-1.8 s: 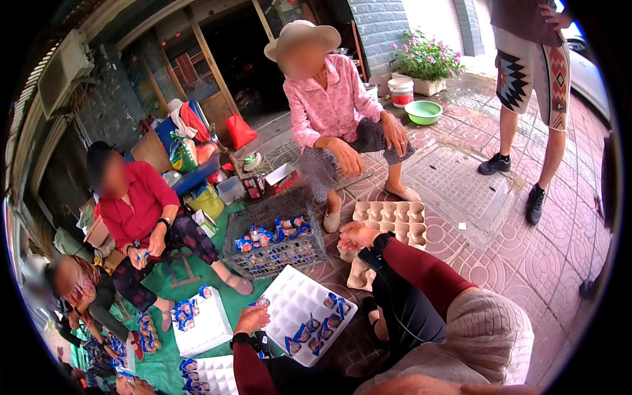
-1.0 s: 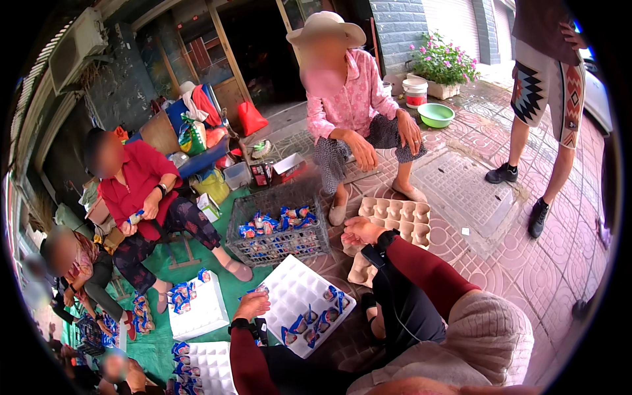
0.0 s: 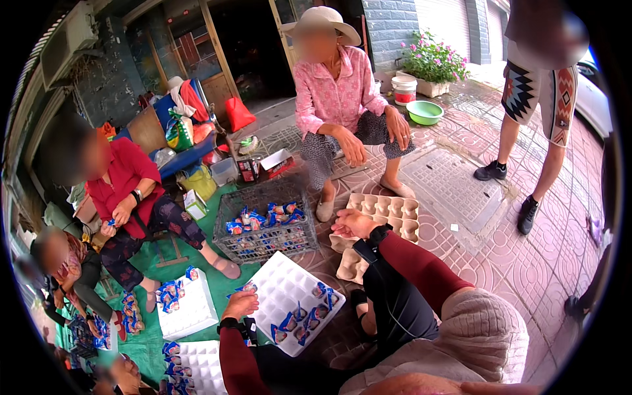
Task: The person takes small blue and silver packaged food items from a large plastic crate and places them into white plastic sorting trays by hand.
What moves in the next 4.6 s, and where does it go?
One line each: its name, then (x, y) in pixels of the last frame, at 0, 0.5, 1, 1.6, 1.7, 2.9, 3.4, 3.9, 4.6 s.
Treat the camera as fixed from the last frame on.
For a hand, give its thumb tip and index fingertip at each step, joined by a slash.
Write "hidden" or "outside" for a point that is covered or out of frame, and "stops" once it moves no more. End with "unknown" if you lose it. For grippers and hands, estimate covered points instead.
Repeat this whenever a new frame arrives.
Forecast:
left hand: (255, 297)/(255, 296) (264, 295)/(262, 295) (219, 261)/(234, 261) (237, 260)/(250, 269) (236, 265)/(248, 274) (259, 271)/(261, 274) (257, 276)/(258, 276) (218, 276)/(226, 280) (162, 287)/(165, 286)
right hand: (339, 218)/(338, 213) (520, 132)/(519, 133) (498, 148)/(490, 151) (519, 120)/(511, 128) (521, 117)/(514, 124) (406, 252)/(405, 248) (333, 255)/(326, 248) (321, 269)/(319, 261) (418, 174)/(414, 178)

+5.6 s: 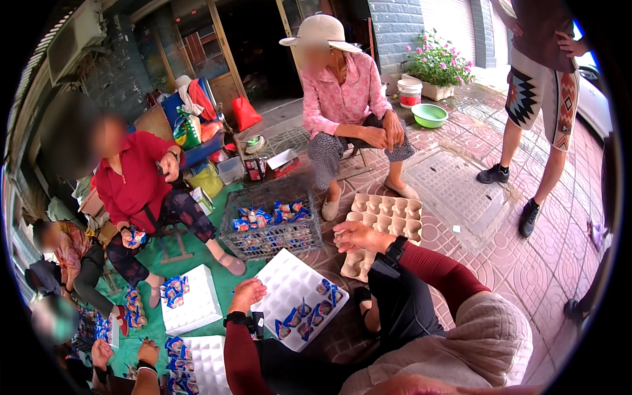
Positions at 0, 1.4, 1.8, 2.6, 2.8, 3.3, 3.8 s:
left hand: (259, 282)/(259, 280) (222, 280)/(228, 282) (256, 285)/(256, 290) (238, 262)/(257, 261) (233, 271)/(251, 270) (206, 296)/(217, 298) (210, 290)/(220, 293)
right hand: (341, 239)/(337, 232) (363, 182)/(358, 185) (343, 224)/(338, 225) (397, 186)/(385, 191) (383, 190)/(373, 196) (355, 194)/(353, 198) (347, 207)/(342, 211)

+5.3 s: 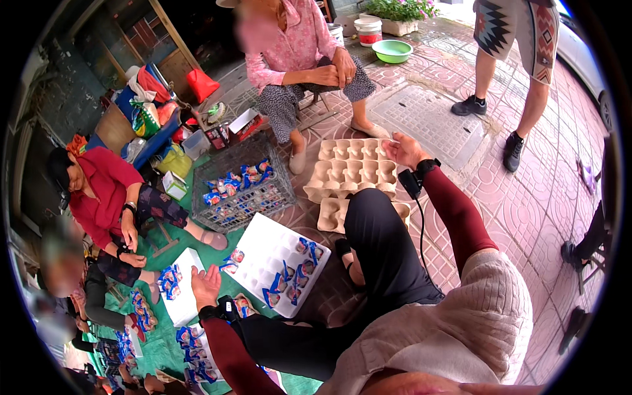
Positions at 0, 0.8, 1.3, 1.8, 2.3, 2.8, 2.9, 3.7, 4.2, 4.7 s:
left hand: (191, 266)/(203, 271) (210, 257)/(216, 260) (220, 251)/(225, 255) (223, 256)/(227, 258) (216, 267)/(219, 267) (208, 278)/(211, 280) (214, 274)/(217, 275) (216, 286)/(217, 285) (224, 279)/(226, 277) (223, 292)/(223, 290)
right hand: (395, 133)/(388, 139) (492, 48)/(488, 49) (497, 31)/(496, 35) (425, 116)/(421, 111) (323, 201)/(314, 188) (424, 48)/(417, 41) (399, 91)/(391, 83) (489, 48)/(489, 48) (340, 102)/(336, 92) (272, 204)/(270, 201)

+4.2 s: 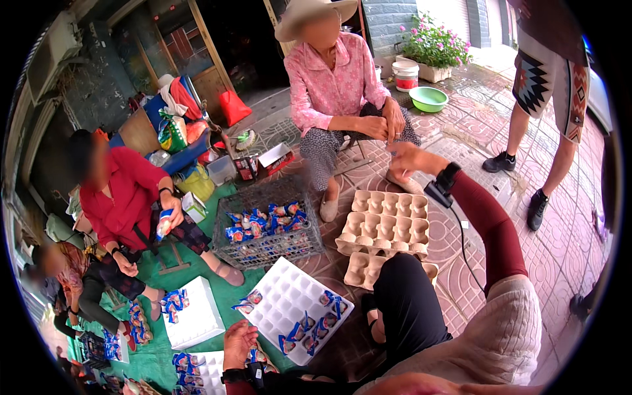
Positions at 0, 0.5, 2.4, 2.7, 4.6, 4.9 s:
left hand: (243, 327)/(245, 324) (240, 338)/(239, 335) (304, 335)/(300, 331) (299, 332)/(295, 330) (246, 242)/(249, 240) (264, 251)/(260, 244)
right hand: (391, 163)/(386, 151) (307, 260)/(303, 255) (303, 227)/(295, 214) (286, 284)/(275, 274) (276, 235)/(277, 224) (271, 242)/(271, 239)

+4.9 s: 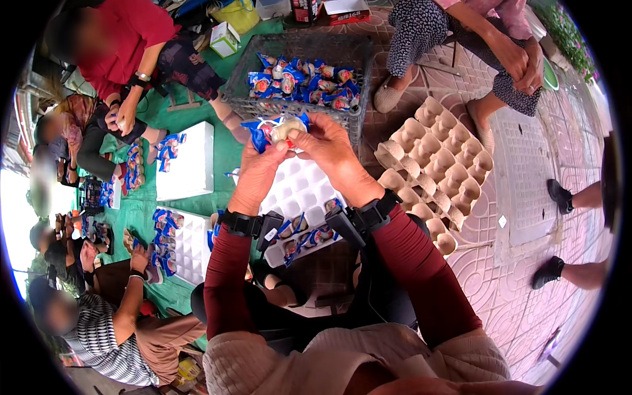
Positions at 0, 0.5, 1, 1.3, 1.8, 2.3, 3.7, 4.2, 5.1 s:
blue and silver food packet: (279, 132) (249, 239) (275, 250) (277, 251) (277, 250) (275, 255) stops
left hand: (279, 139)/(278, 124) (261, 235)/(253, 231) (278, 250)/(272, 246) (279, 249)/(273, 245) (281, 251)/(279, 247) (266, 234)/(256, 223) (221, 191)/(225, 188) (224, 197)/(226, 197) (226, 189)/(231, 187)
right hand: (293, 133)/(297, 121) (305, 147)/(301, 128) (298, 157)/(294, 140) (291, 164)/(286, 148) (290, 163)/(287, 150) (307, 167)/(300, 152) (436, 161)/(431, 161) (434, 171)/(428, 174) (438, 165)/(433, 163)

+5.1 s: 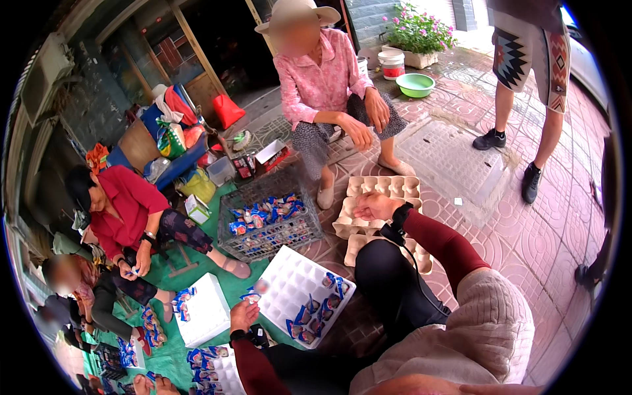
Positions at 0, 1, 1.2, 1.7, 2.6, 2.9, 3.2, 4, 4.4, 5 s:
left hand: (246, 299)/(248, 301) (283, 296)/(271, 287) (287, 289)/(277, 279) (287, 290)/(278, 281) (280, 297)/(272, 291) (290, 293)/(282, 284) (296, 250)/(278, 238) (307, 252)/(298, 248) (315, 265)/(308, 259) (274, 299)/(266, 292)
right hand: (359, 202)/(357, 204) (303, 158)/(299, 154) (302, 230)/(298, 222) (312, 241)/(306, 231) (327, 193)/(326, 187) (441, 154)/(438, 151) (387, 229)/(381, 218) (385, 256)/(379, 254) (382, 250)/(377, 246) (379, 261)/(373, 257)

